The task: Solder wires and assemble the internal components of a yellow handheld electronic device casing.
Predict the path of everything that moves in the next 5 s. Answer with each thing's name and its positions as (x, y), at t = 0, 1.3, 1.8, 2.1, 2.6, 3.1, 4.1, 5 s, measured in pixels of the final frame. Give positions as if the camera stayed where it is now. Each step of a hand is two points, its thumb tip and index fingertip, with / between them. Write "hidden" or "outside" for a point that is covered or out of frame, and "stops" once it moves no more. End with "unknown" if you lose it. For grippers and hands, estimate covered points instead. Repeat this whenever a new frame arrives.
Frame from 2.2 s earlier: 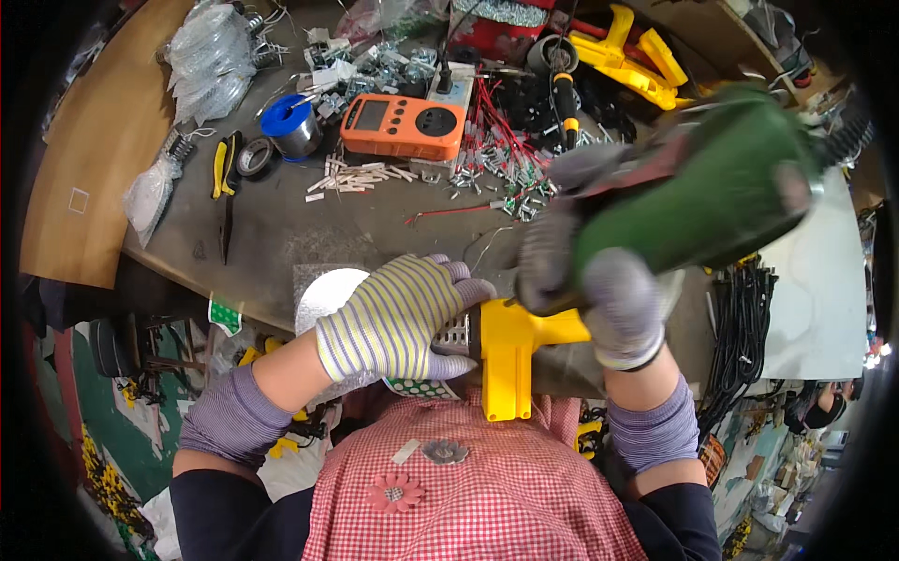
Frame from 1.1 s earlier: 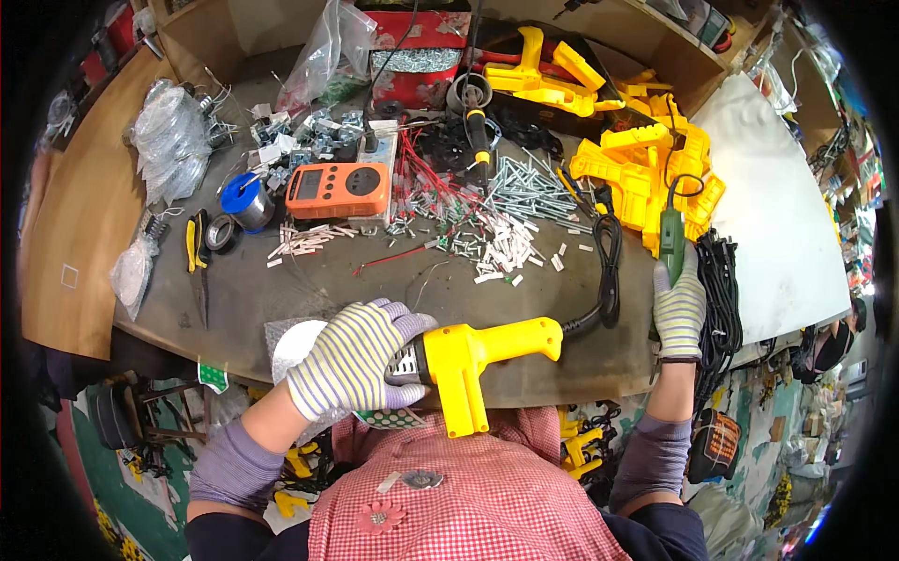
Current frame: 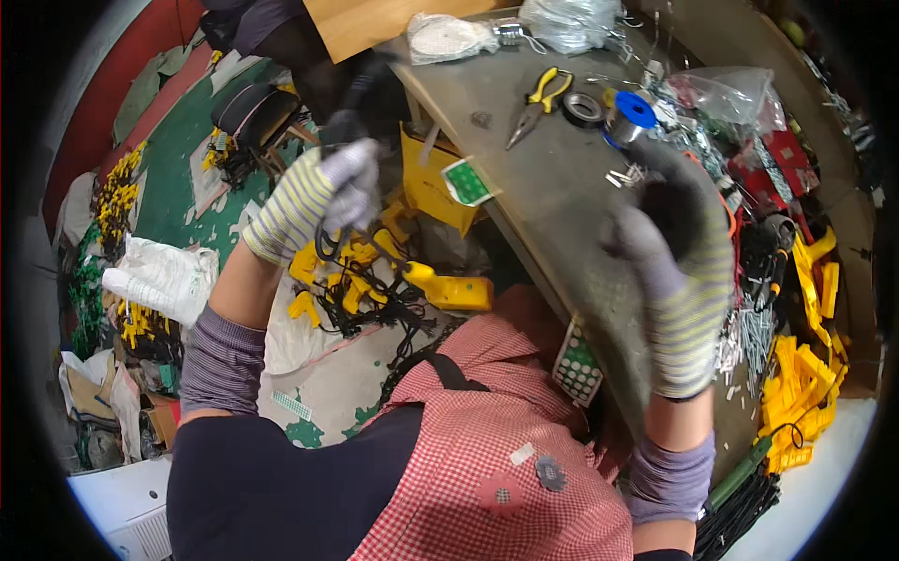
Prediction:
bubble-wrapped metal heating head: (457, 36) (442, 34) (597, 141) (618, 314) (636, 321) (636, 323) (627, 316) (625, 313)
black plastic collar: hidden hidden hidden hidden (694, 421) (701, 446) (641, 399) (649, 399)
left hand: (366, 143)/(360, 182) (497, 52)/(486, 14) (598, 178)/(619, 126) (617, 413)/(669, 365) (620, 406)/(677, 367) (651, 417)/(660, 410) (624, 422)/(663, 393) (635, 423)/(667, 390)
right hand: (621, 217)/(637, 154) (668, 414)/(664, 393) (777, 334)/(784, 334) (774, 322)/(784, 318) (670, 433)/(692, 431) (674, 455)/(711, 434) (723, 410)/(725, 407) (789, 445)/(800, 458)

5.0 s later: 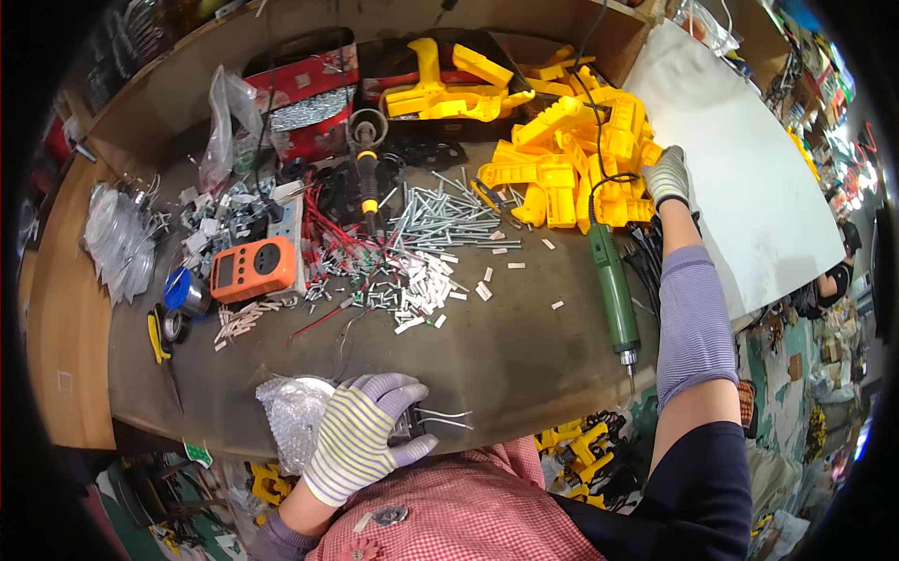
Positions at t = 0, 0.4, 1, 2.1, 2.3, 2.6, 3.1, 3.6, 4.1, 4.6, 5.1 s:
bubble-wrapped metal heating head: (309, 418) (313, 423) (348, 432) (348, 432) (348, 432) (348, 432) (348, 432) (348, 432) (309, 412) (285, 422) (284, 413)
black plastic collar: (413, 419) (417, 420) hidden (396, 423) (396, 423) (396, 423) (396, 423) hidden hidden hidden (382, 421)
yellow casing half: (650, 157) (674, 160) (495, 391) (390, 334) (390, 341) (396, 348) (389, 355) (395, 396) (479, 398) (428, 395) (411, 398)
long silver screw: hidden hidden hidden (408, 336) (404, 355) (395, 392) (424, 333) hidden hidden hidden hidden
left hand: (433, 441)/(420, 393) (439, 441)/(426, 392) (452, 426)/(438, 381) (353, 372)/(337, 345) (362, 382)/(340, 351) (340, 386)/(331, 357) (344, 406)/(317, 372) (294, 356)/(305, 310) (428, 454)/(426, 363) (403, 445)/(379, 349) (410, 440)/(408, 328)
right hand: (646, 169)/(670, 156) (695, 135)/(699, 119) (460, 360)/(450, 337) (450, 332)/(412, 327) (441, 352)/(413, 349) (429, 377)/(404, 372) (425, 346)/(428, 318) (466, 373)/(439, 326) (527, 412)/(506, 389) (486, 398)/(458, 380) (472, 402)/(449, 383)

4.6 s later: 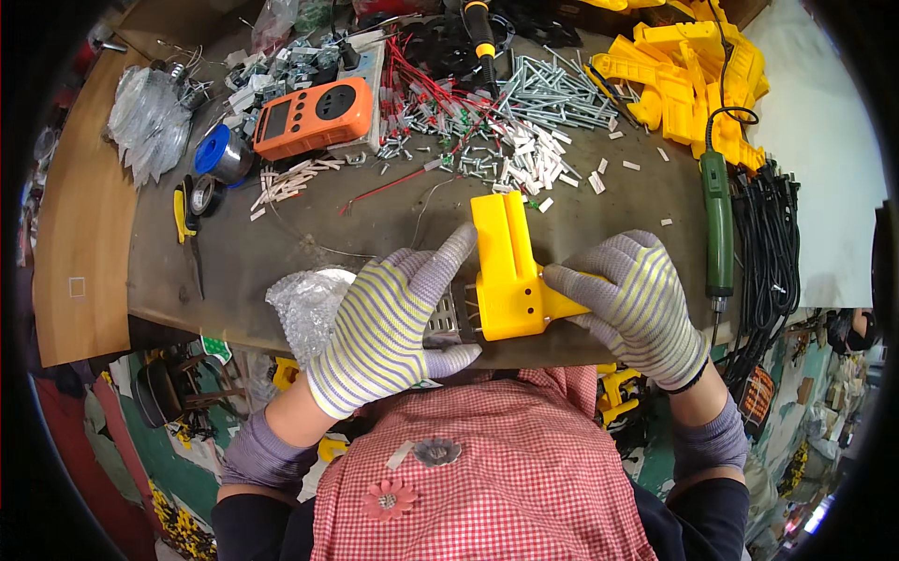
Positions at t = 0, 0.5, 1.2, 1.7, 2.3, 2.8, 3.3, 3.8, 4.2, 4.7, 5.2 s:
green electric screwdriver: (718, 227) (718, 227) (722, 245) (674, 247) (655, 239) (662, 240) (651, 234) (650, 222) (645, 218) (683, 268) (668, 283)
yellow casing half: (514, 292) (487, 296) (498, 295) (497, 300) (505, 295) (515, 301) (502, 297) (498, 295) (497, 293) stops
left hand: (469, 351)/(467, 225) (479, 346)/(508, 203) (479, 343)/(508, 205) (480, 343)/(509, 206) (468, 353)/(445, 267) (465, 353)/(448, 270) (464, 354)/(450, 273) (465, 352)/(450, 272) (466, 350)/(453, 273) (461, 346)/(438, 272) (466, 343)/(447, 266)
right hand: (580, 308)/(556, 279) (562, 309)/(543, 281) (799, 232)/(761, 183) (751, 226)/(711, 200) (735, 205)/(696, 188) (737, 200)/(701, 184) (730, 195)/(695, 181) (719, 176)/(685, 170) (709, 173)/(681, 163) (760, 240)/(731, 222) (749, 259)/(719, 242)

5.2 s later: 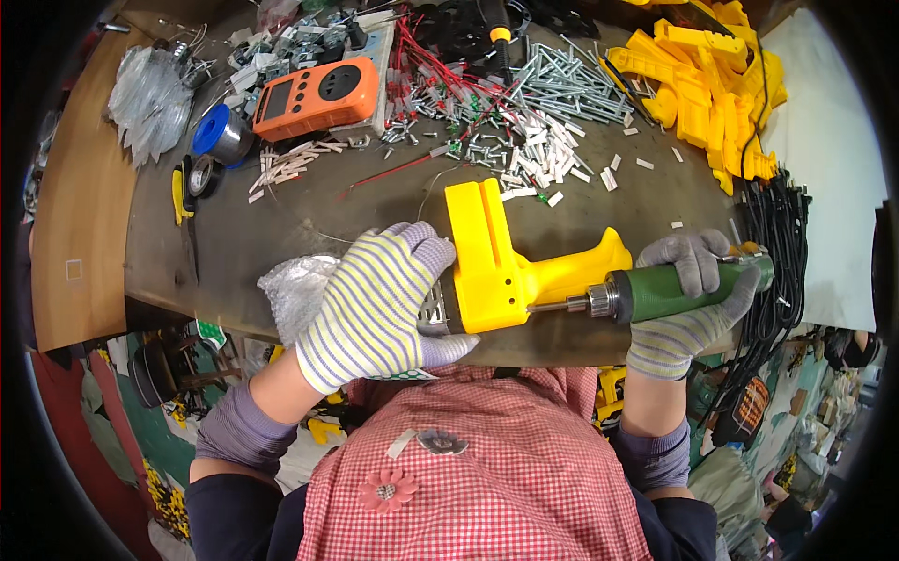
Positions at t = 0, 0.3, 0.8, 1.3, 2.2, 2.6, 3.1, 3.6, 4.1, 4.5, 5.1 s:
green electric screwdriver: (677, 289) (675, 294) (672, 301) (743, 208) (720, 227) stops
bubble-wrapped metal heating head: (309, 295) (309, 296) (309, 297) (356, 310) (343, 307) stops
yellow casing half: (497, 280) (498, 281) (499, 282) (501, 279) (510, 301) stops
green indicator light with red and black wires: hidden hidden hidden hidden hidden (591, 257) (574, 288) (550, 293) (520, 240) (527, 246) (523, 249)
red indicator light with wires: hidden hidden hidden hidden hidden hidden hidden hidden (522, 247) (498, 227) (498, 232)
left hand: (465, 337)/(450, 257) (469, 335)/(453, 258) (471, 335)/(453, 259) (341, 340)/(335, 253) (351, 237)/(330, 214) (445, 76)/(445, 64) (482, 232)/(462, 205) (477, 223)/(469, 205) (480, 237)/(464, 211) (424, 255)/(416, 241) (432, 255)/(420, 246)
right hand: (760, 271)/(731, 251) (758, 277)/(728, 256) (756, 287)/(724, 264) (733, 221)/(766, 180) (423, 162)/(427, 159) (550, 274)/(556, 254) (541, 294)/(537, 275) (545, 295)/(536, 281) (516, 237)/(510, 212) (540, 230)/(539, 209) (536, 244)/(531, 217)

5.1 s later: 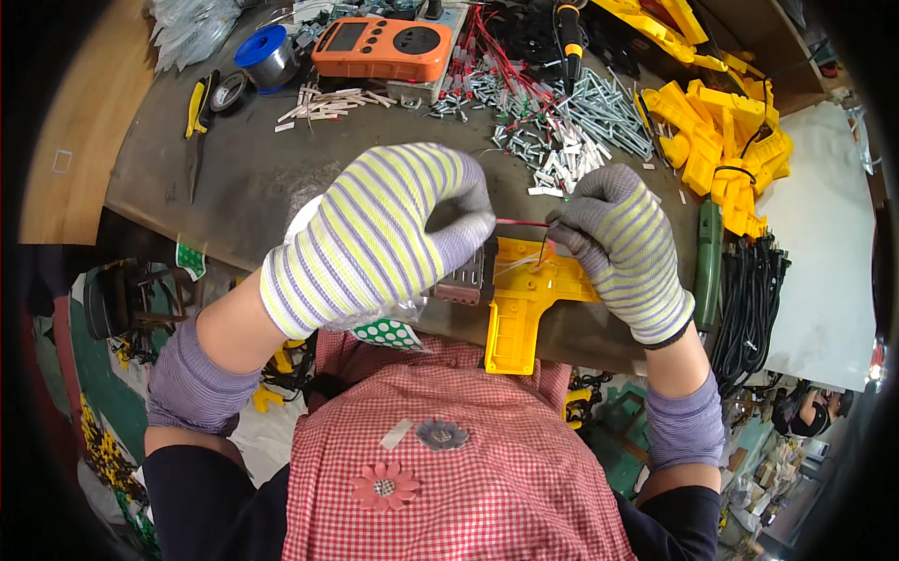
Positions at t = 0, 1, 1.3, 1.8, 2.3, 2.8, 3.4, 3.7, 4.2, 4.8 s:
bubble-wrapped metal heating head: (344, 278) (344, 278) (344, 278) (344, 278) (345, 242) (310, 249) (336, 226) (340, 234) stops
black plastic collar: (489, 273) hidden hidden hidden (493, 274) (517, 327) (481, 263) hidden hidden hidden
yellow casing half: (527, 283) (524, 302) (522, 313) (529, 298) (520, 288) (537, 313) (521, 276) (519, 280) (518, 312) (518, 312)
green indicator light with red and black wires: (546, 241) (575, 312) (570, 285) (577, 270) (556, 279) (575, 332) (556, 240) (562, 230) (575, 225) (575, 225)
red indicator light with wires: (520, 223) (510, 217) (521, 219) (553, 250) (539, 253) (539, 236) (540, 215) (537, 224) (551, 217) (551, 217)
left hand: (473, 222)/(462, 211) (536, 227)/(514, 224) (542, 223)/(513, 223) (478, 279)/(463, 244) (438, 301)/(453, 227) (477, 302)/(502, 251) (436, 296)/(483, 213) (528, 255)/(543, 199) (537, 228)/(543, 221) (494, 231)/(495, 221)
right hand: (560, 240)/(561, 214) (543, 304)/(552, 289) (540, 297)/(555, 283) (538, 285)/(560, 270) (527, 294)/(542, 236) (542, 320)/(548, 267) (567, 274)/(595, 217) (591, 273)/(615, 238) (535, 264)/(543, 235) (554, 253)/(561, 247)

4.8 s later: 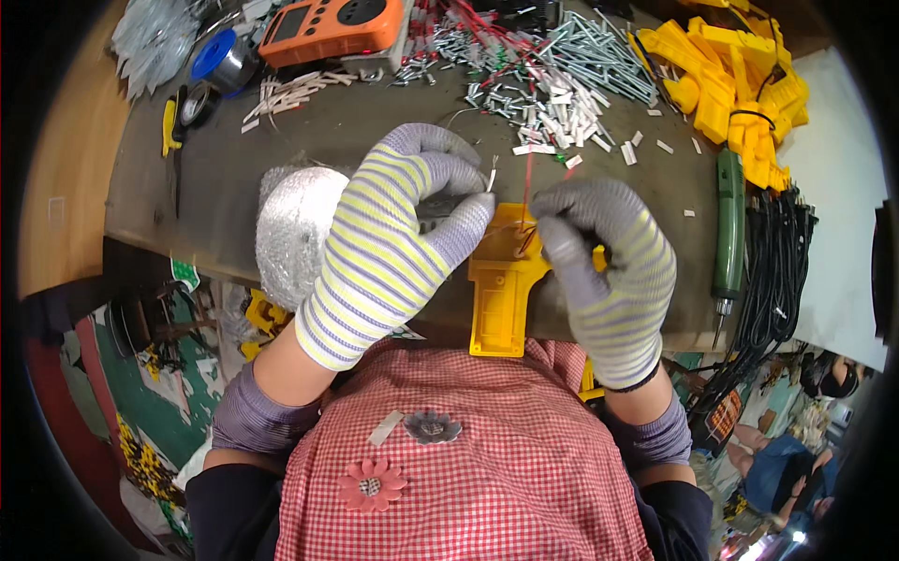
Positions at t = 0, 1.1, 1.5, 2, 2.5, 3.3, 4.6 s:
left hand: (469, 202)/(469, 191) (482, 202)/(487, 188) (490, 214)/(490, 195) (499, 245)/(494, 221) (498, 243)/(491, 221) (491, 250)/(488, 222) (481, 238)/(481, 216)
right hand: (540, 220)/(549, 213) (496, 232)/(504, 216) (543, 211)/(552, 188) (549, 258)/(550, 226) (549, 288)/(548, 262) (542, 319)/(548, 276) (564, 225)/(565, 197)

